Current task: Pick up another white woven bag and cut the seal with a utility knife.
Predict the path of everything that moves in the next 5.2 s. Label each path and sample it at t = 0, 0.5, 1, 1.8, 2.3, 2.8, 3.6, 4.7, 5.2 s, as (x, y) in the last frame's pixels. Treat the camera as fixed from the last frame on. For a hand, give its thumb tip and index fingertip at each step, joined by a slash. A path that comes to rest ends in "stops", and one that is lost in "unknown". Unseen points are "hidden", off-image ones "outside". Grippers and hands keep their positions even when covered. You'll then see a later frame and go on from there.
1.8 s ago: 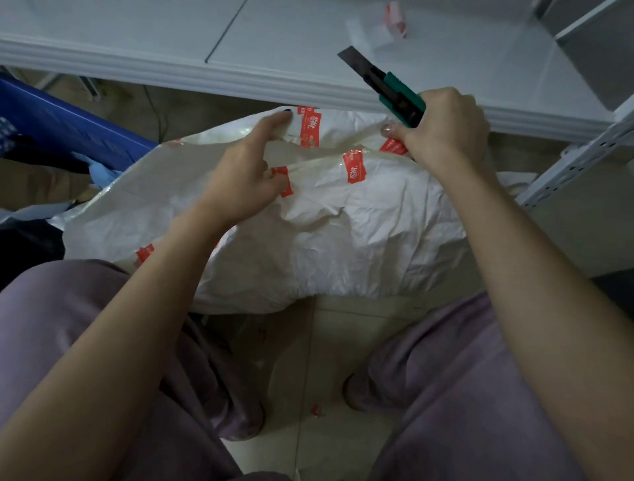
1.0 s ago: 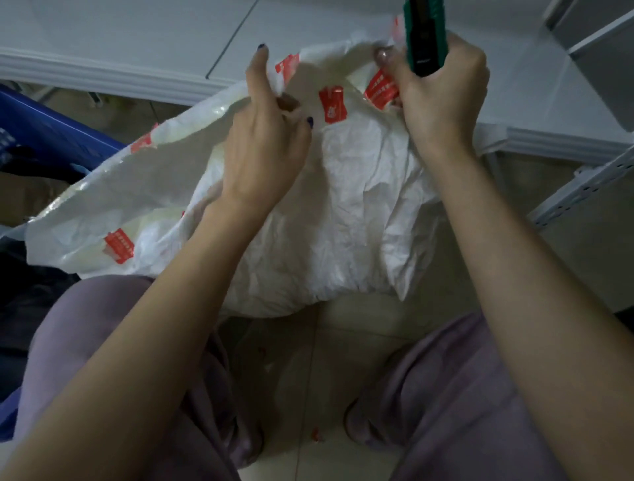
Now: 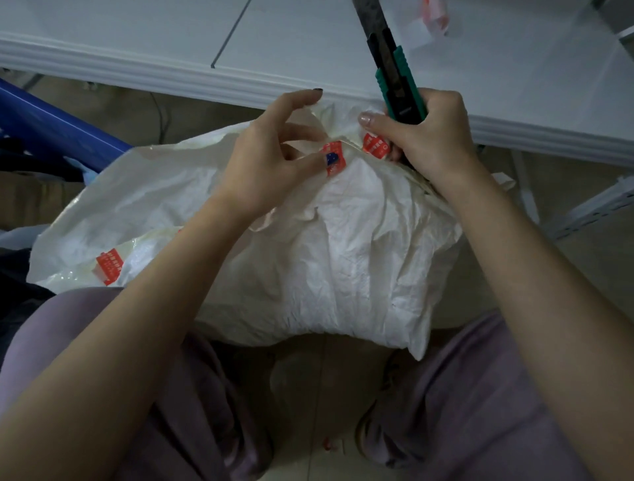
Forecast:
white woven bag with red print: (287, 238) (297, 239) (304, 249) (319, 260) (321, 261) (320, 262) (307, 253) (307, 265) (312, 272)
green utility knife: (398, 84) (436, 95) (436, 144) (423, 146) (425, 156) (430, 171) (447, 193) (496, 222) (602, 231)
left hand: (339, 151)/(322, 92) (344, 174)/(338, 118) (357, 183)/(357, 125) (375, 201)/(377, 134) (375, 205)/(380, 138) (379, 206)/(387, 132) (360, 196)/(367, 123) (368, 202)/(372, 137) (366, 215)/(367, 150)
right hand: (361, 113)/(391, 125) (434, 103)/(434, 116) (408, 146)/(449, 140) outside/(232, 478) unknown

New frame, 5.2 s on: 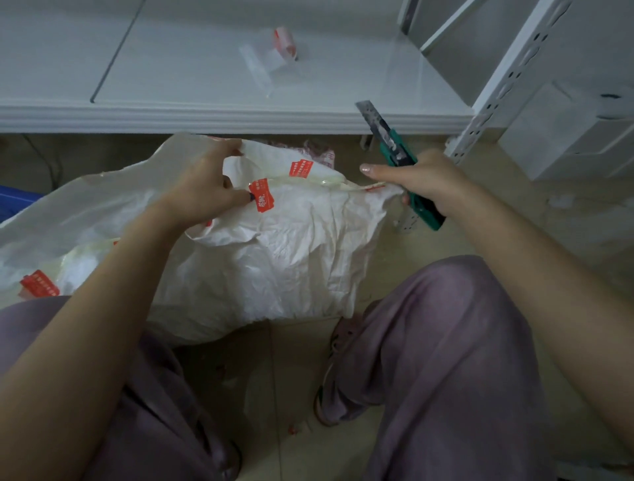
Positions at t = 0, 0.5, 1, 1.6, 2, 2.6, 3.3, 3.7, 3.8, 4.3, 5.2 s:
white woven bag with red print: (218, 248) (222, 256) (217, 225) (249, 259) (266, 266) (258, 274) (270, 276) stops
green utility knife: (399, 164) (404, 174) (431, 162) (432, 148) (418, 171) (389, 183) (379, 208) (384, 213) (382, 207) (386, 197) (402, 199)
left hand: (253, 194)/(242, 144) (302, 212)/(312, 184) (324, 201)/(335, 151) (326, 216)/(342, 160) (337, 224)/(353, 171) (336, 229)/(344, 176) (342, 240)/(354, 185) (343, 233)/(349, 181) (344, 232)/(347, 181) (342, 227)/(361, 193) (342, 237)/(359, 189)
right hand: (360, 168)/(389, 179) (356, 190)/(384, 182) (383, 160)/(414, 172) (406, 171)/(418, 164) (405, 192)/(417, 165) (389, 206)/(399, 168) (390, 205)/(385, 183) (394, 233)/(414, 198) (393, 228)/(412, 189) (398, 200)/(406, 177) (423, 186)/(430, 174)

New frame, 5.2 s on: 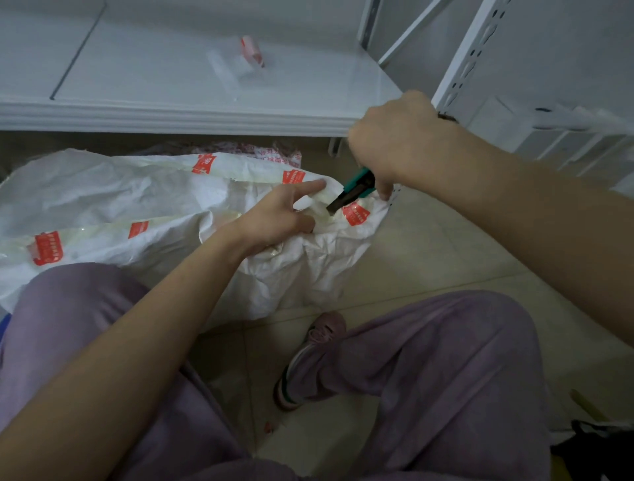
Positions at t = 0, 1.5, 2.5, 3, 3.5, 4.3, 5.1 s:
white woven bag with red print: (243, 268) (237, 272) (238, 264) (239, 270) (207, 228) (199, 226) (195, 231)
green utility knife: (360, 184) (364, 181) (374, 165) (399, 147) (390, 147) (364, 127) (321, 173)
left hand: (309, 225)/(324, 182) (306, 235)/(315, 182) (289, 199)/(289, 139) (305, 218)/(329, 181) (325, 211)/(327, 190) (325, 213)/(324, 172) (327, 215)/(316, 173)
right hand: (377, 173)/(382, 159) (380, 162)/(386, 159) (338, 194)/(362, 184) (356, 168)/(376, 164) (349, 173)/(363, 167) (342, 131)/(374, 158) (313, 151)/(329, 134)

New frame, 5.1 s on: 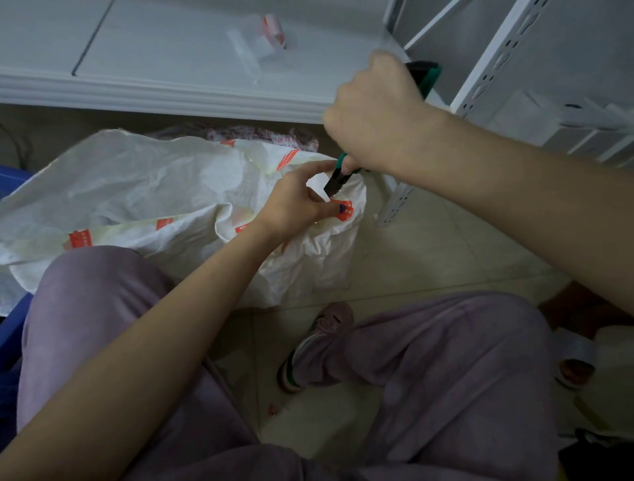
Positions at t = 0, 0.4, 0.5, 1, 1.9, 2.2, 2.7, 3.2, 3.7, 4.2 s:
white woven bag with red print: (213, 218) (195, 211) (191, 211) (190, 241) (167, 208) (176, 205) (174, 205) (173, 205) (172, 208) (165, 214)
green utility knife: (345, 167) (343, 90) (319, 95) (300, 93) (213, 88) (201, 68) (199, 58) (197, 50) (180, 44) (197, 98)
left hand: (345, 210)/(336, 165) (323, 200)/(314, 169) (309, 199)/(299, 173) (225, 182)/(208, 149) (154, 128)/(144, 100) (164, 125)/(152, 97) (168, 127)/(154, 98) (172, 122)/(156, 95) (171, 126)/(156, 93) (151, 135)/(123, 104)
right hand: (337, 143)/(357, 128) (301, 116)/(309, 121) (288, 123)/(295, 130) (264, 96)/(295, 103) (202, 83)/(199, 80) (186, 68)/(191, 68) (183, 67)/(197, 53) (202, 64)/(202, 58) (164, 44)/(174, 79) (160, 120)/(177, 135)

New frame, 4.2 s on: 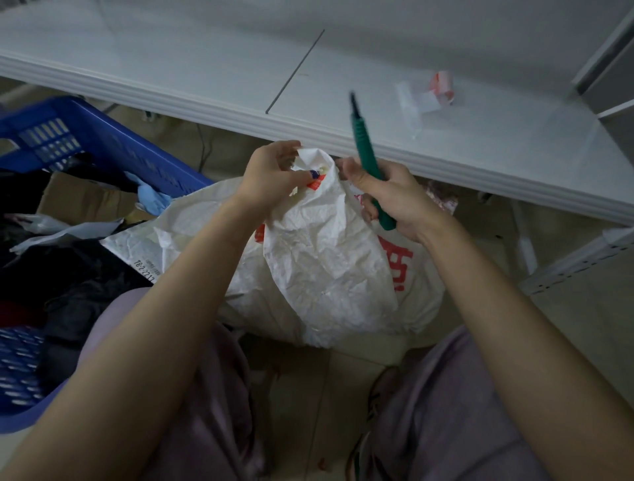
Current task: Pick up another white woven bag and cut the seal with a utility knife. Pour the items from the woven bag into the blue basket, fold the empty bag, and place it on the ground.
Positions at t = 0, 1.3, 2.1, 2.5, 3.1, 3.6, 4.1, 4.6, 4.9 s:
white woven bag with red print: (302, 253) (322, 246) (324, 263) (322, 244) (315, 245) (293, 151) (285, 137) (277, 13) (221, 173)
green utility knife: (369, 161) (465, 146) (446, 173) (529, 169) (466, 144) outside (464, 139) outside outside
left hand: (314, 181)/(299, 149) (315, 195)/(290, 200) (249, 223)/(228, 209) (179, 189)/(173, 197) (370, 315)/(334, 262) (307, 143)/(315, 146) outside/(268, 39) unknown
right hand: (332, 175)/(337, 187) (435, 162)/(440, 162) (408, 197)/(423, 194) (486, 181)/(494, 178) (408, 164)/(418, 162) outside (400, 156)/(436, 161) outside outside

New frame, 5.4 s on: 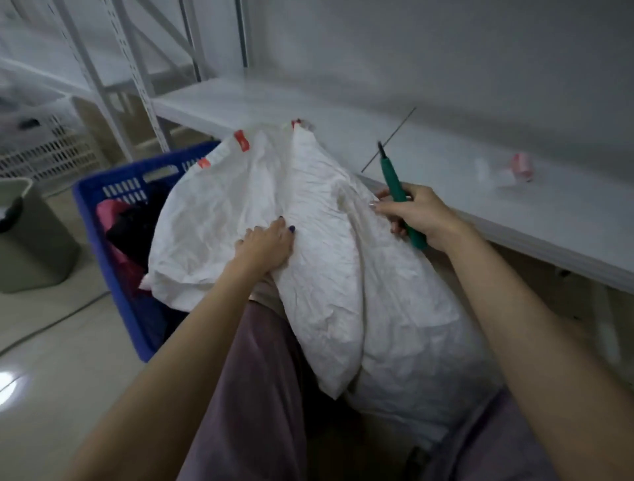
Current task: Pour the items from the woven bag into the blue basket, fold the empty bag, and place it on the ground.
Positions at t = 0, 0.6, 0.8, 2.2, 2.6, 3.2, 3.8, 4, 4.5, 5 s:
white woven bag with red print: (317, 268) (292, 235) (280, 217) (239, 188) (240, 182) (235, 146) (225, 138) (214, 105) (160, 17) (130, 5)
green utility knife: (398, 195) (352, 207) (344, 196) (377, 215) (316, 192) (339, 135) (320, 77) (292, 37) outside outside
left hand: (293, 227)/(285, 224) (261, 249)/(256, 253) (301, 298)/(298, 299) (273, 213)/(290, 230) (248, 211)/(263, 231) (227, 169)/(237, 200) (235, 215)/(248, 224) (213, 161)/(234, 171) (139, 40)/(146, 28) outside/(108, 4)
right hand: (367, 207)/(373, 199) (329, 213)/(339, 213) (319, 206)/(330, 206) (362, 226)/(368, 226) (295, 208)/(305, 213) (302, 164)/(319, 143) (272, 86)/(284, 99) (242, 48)/(263, 63) outside/(233, 15) outside

